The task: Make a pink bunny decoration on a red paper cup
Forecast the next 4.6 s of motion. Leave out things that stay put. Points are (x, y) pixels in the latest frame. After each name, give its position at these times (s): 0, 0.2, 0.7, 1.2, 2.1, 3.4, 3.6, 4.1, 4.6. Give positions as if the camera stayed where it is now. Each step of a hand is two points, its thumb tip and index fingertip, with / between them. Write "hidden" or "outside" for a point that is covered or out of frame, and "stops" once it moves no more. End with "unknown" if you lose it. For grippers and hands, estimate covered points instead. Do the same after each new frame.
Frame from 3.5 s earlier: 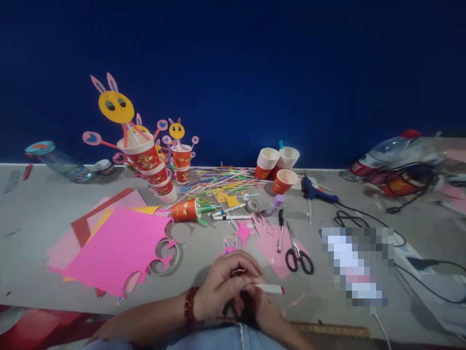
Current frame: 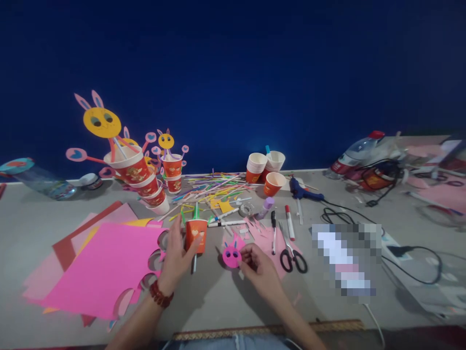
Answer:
pink paper bunny head: (232, 256) (234, 251) (236, 263) (239, 275) (232, 265) (230, 250) (230, 249) (228, 246) (227, 245)
purple glue stick: (267, 206) (267, 206) (267, 206) (267, 206) (262, 207) (241, 260) (244, 256) (247, 253) (247, 250)
left hand: (197, 236)/(184, 216) (210, 256)/(210, 237) (240, 278)/(236, 249) (235, 288)/(243, 265) (223, 262)/(221, 265) (222, 256)/(229, 260) (222, 256)/(229, 262) (221, 253)/(226, 261) (220, 253)/(224, 262)
right hand: (240, 260)/(240, 258) (241, 258)/(241, 259) (245, 278)/(240, 276) (247, 266)/(244, 264) (257, 213)/(257, 209) (240, 263)/(240, 251) (240, 261)/(240, 250) (240, 257)/(241, 248) (241, 254)/(242, 246)

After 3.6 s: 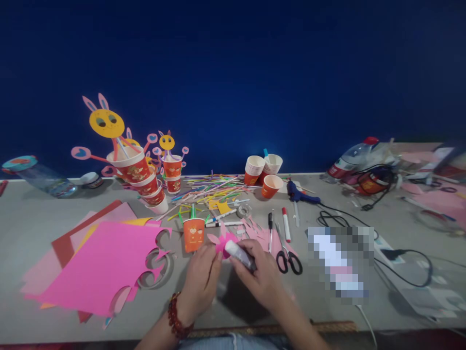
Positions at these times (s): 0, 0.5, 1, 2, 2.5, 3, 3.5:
pink paper bunny head: (225, 246) (223, 244) (222, 243) (209, 231) (222, 239) (202, 248) (228, 277)
purple glue stick: (240, 255) (242, 251) (242, 248) (227, 264) (230, 267) (272, 203) (262, 203)
left hand: (218, 255)/(225, 260) (216, 252)/(222, 260) (216, 251)/(220, 260) (210, 235)/(212, 245) (223, 242)/(225, 258) (199, 260)/(200, 259) (219, 275)/(227, 292)
right hand: (235, 259)/(236, 248) (235, 256)/(236, 247) (236, 253)/(237, 245) (232, 276)/(229, 261) (231, 277)/(227, 265) (266, 209)/(267, 204) (258, 208)/(263, 201)

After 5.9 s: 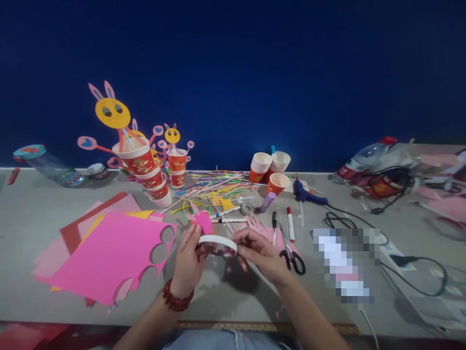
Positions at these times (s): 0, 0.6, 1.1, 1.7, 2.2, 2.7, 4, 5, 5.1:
pink paper bunny head: (207, 227) (209, 223) (222, 235) (227, 244) (221, 236) (221, 240) (222, 235) (227, 250) (228, 252)
white tape roll: (218, 245) (224, 254) (226, 252) (224, 246) (227, 251) (227, 251) (225, 253) (230, 263) (230, 264)
right hand: (238, 248)/(233, 245) (240, 254)/(237, 258) (239, 257)/(236, 243) (234, 255)/(234, 249) (239, 259)/(240, 256) (230, 260)/(231, 260) (232, 258)/(231, 262) (239, 260)/(237, 266) (238, 262)/(236, 268)

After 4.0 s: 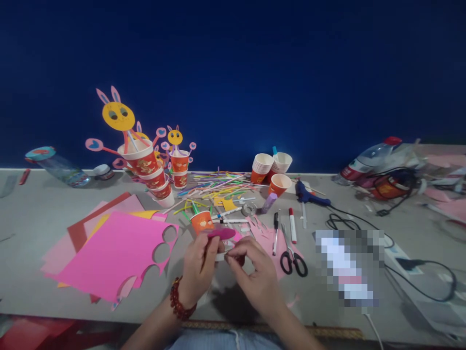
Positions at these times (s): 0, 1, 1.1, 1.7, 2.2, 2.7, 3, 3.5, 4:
pink paper bunny head: (222, 234) (227, 249) (228, 251) (167, 241) (214, 250) (229, 255) (228, 254) (228, 253) (231, 256)
white tape roll: (224, 250) (228, 260) (229, 260) (172, 244) (169, 280) stops
left hand: (214, 240)/(220, 245) (229, 253)/(236, 253) (231, 254)/(237, 253) (169, 247)/(168, 244) (210, 254)/(215, 253) (225, 259)/(235, 260) (225, 260)/(235, 258) (226, 255)/(231, 260) (224, 258)/(230, 266)
right hand: (232, 256)/(231, 261) (239, 259)/(237, 265) (238, 261)/(236, 266) (256, 258)/(250, 257) (239, 267)/(230, 269) (235, 258)/(230, 260) (236, 255)/(229, 256) (236, 257)/(228, 253) (235, 257)/(242, 258)

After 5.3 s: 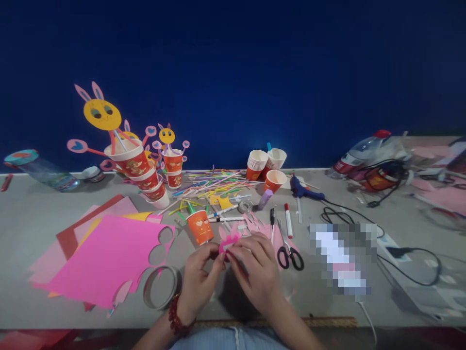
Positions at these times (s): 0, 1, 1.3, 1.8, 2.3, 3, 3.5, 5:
pink paper bunny head: (227, 248) (228, 249) (227, 251) (225, 251) (225, 252) (226, 252) (228, 253) (239, 232)
left hand: (222, 255)/(226, 257) (221, 261)/(226, 262) (223, 264)/(229, 261) (222, 262)/(228, 260) (222, 263)/(227, 262) (222, 261)/(226, 263) (221, 256)/(221, 266) (196, 229)/(179, 211)
right hand: (236, 254)/(229, 251) (235, 256)/(227, 257) (235, 256)/(227, 257) (233, 255)/(226, 256) (233, 257)/(227, 258) (234, 258)/(229, 258) (241, 252)/(238, 257) (249, 232)/(252, 239)

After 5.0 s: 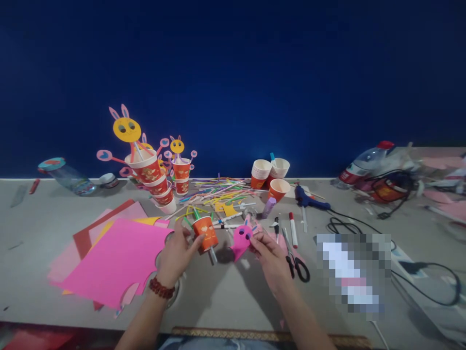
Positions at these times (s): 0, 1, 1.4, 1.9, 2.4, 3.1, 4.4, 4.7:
red paper cup with green straws: (205, 234) (217, 248) (233, 272) (234, 284) (231, 279) stops
pink paper bunny head: (242, 237) (253, 231) (260, 252) (251, 254) (242, 234) (235, 228) stops
left hand: (201, 234)/(185, 216) (215, 255)/(191, 223) (231, 285)/(208, 240) (227, 252)/(231, 241) (234, 241)/(235, 235) (231, 239)/(234, 233) stops
right hand: (252, 237)/(254, 244) (260, 236)/(262, 240) (266, 249)/(266, 251) (258, 252)/(261, 257) (251, 231)/(255, 237) (242, 223)/(249, 229) (239, 224)/(246, 231) (239, 224)/(245, 231)

